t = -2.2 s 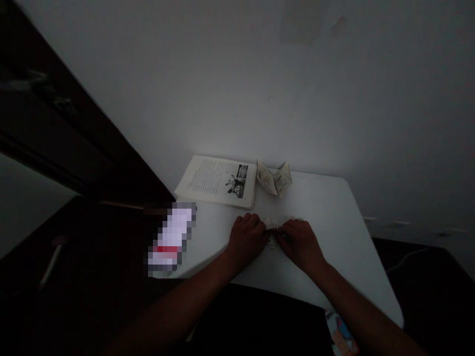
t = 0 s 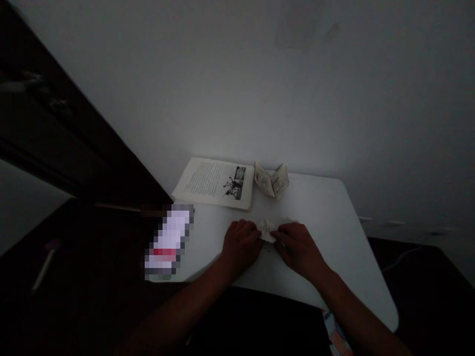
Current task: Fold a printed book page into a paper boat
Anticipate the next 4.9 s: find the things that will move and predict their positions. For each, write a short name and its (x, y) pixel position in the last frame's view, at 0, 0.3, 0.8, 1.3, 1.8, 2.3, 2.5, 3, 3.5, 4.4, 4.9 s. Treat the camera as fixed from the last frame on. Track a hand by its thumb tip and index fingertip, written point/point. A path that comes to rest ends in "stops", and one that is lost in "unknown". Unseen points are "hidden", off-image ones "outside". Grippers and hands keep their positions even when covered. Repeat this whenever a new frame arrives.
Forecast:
folded book-page paper boat: (267, 232) (266, 231) (266, 234) (267, 236) (268, 239) (271, 240) (271, 240) (274, 236) (272, 226) (271, 223) (267, 227)
left hand: (261, 239)/(261, 237) (263, 236)/(258, 238) (254, 236)/(259, 236) (263, 241)/(260, 235) (263, 239)/(263, 226) (269, 226)/(270, 230) (269, 225)/(269, 231) (265, 222)/(265, 226) (252, 214)/(252, 217) (245, 212)/(244, 214) (241, 220)/(245, 222)
right hand: (277, 242)/(272, 235) (273, 236)/(272, 235) (277, 235)/(272, 231) (274, 241)/(273, 235) (273, 238)/(274, 228) (274, 229)/(270, 228) (274, 228)/(271, 228) (283, 224)/(279, 225) (295, 221)/(292, 223) (299, 221)/(298, 224) (288, 226)/(289, 230)

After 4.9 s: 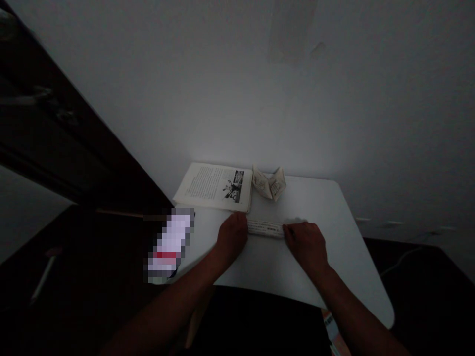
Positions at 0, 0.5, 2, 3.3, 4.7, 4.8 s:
folded book-page paper boat: (266, 228) (267, 230) (275, 220) (274, 223) stops
left hand: (241, 222)/(244, 224) (243, 223)/(247, 223) (271, 225)/(270, 223) stops
right hand: (285, 227)/(288, 231) (286, 227)/(287, 226) (276, 226)/(276, 222) (278, 227)/(275, 222) (282, 226)/(280, 224) (282, 226)/(280, 224)

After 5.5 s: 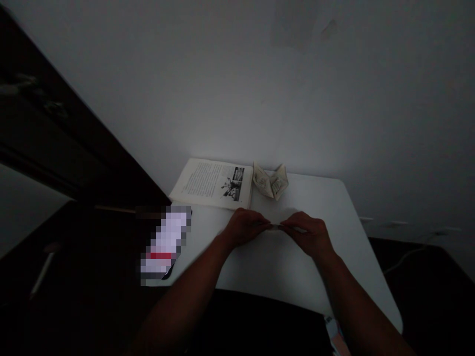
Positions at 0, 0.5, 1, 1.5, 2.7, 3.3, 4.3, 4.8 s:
folded book-page paper boat: (275, 226) (275, 225) (275, 227) (274, 226) (282, 215) (283, 214) (281, 214) (268, 218)
left hand: (271, 227)/(269, 225) (268, 224)/(266, 222) (268, 227)/(266, 223) (270, 232)/(271, 223) (271, 228)/(269, 222) (275, 229)/(272, 222) (273, 225)/(271, 215) (268, 213)/(259, 210)
right hand: (283, 229)/(281, 226) (286, 226)/(284, 225) (281, 230)/(280, 227) (277, 232)/(275, 227) (282, 223)/(287, 204) (281, 227)/(284, 205) (281, 227)/(284, 208) (280, 224)/(280, 219)

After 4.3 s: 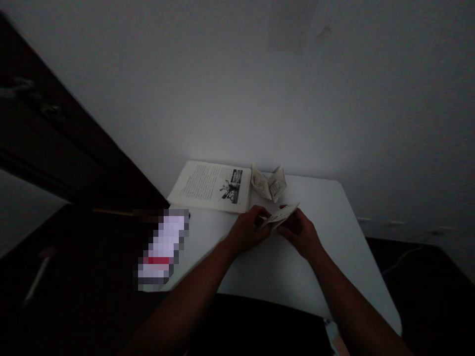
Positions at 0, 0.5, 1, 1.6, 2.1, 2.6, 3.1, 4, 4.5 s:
folded book-page paper boat: (279, 217) (267, 221) (269, 224) (279, 219) (280, 224) (274, 221) (275, 224) (275, 222) (276, 220)
left hand: (272, 228)/(269, 217) (267, 215)/(258, 212) (265, 216)/(267, 214) (270, 220)/(276, 216) (275, 225)/(284, 227) (268, 215)/(280, 214) stops
right hand: (280, 229)/(282, 210) (279, 227)/(278, 221) (278, 226)/(278, 223) (281, 226)/(279, 221) (283, 222)/(279, 218) (278, 230)/(274, 222) (279, 227)/(275, 225) (279, 226)/(274, 223) (280, 226)/(274, 221)

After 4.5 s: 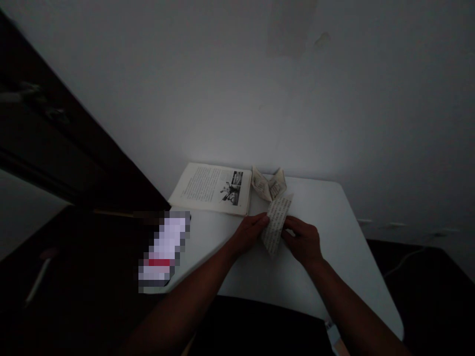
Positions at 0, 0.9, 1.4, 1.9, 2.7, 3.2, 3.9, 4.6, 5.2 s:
folded book-page paper boat: (276, 222) (277, 223) (279, 224) (265, 212) (262, 206) (263, 200) (301, 190) (295, 186) (295, 188)
left hand: (270, 218)/(280, 215) (271, 218)/(282, 215) (272, 220)/(283, 218) (258, 209)/(271, 209) (253, 205)/(266, 204) (253, 206)/(259, 203) (260, 212)/(263, 207) stops
right hand: (280, 228)/(274, 223) (283, 229)/(274, 224) (284, 228)/(275, 227) (280, 226)/(280, 219) (264, 246)/(270, 248) (275, 232)/(278, 241) (294, 212)/(296, 218) (299, 207)/(303, 208) (298, 212)/(301, 217)

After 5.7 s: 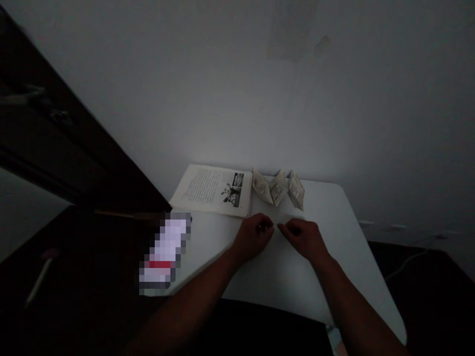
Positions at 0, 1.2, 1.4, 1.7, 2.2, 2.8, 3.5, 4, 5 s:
left hand: (273, 230)/(272, 227) (245, 215)/(241, 210) (245, 214)/(241, 211) (246, 214)/(241, 211) (245, 213)/(241, 211) (244, 212)/(241, 212) (242, 213)/(242, 211) (245, 215)/(242, 212) (241, 206)/(242, 206)

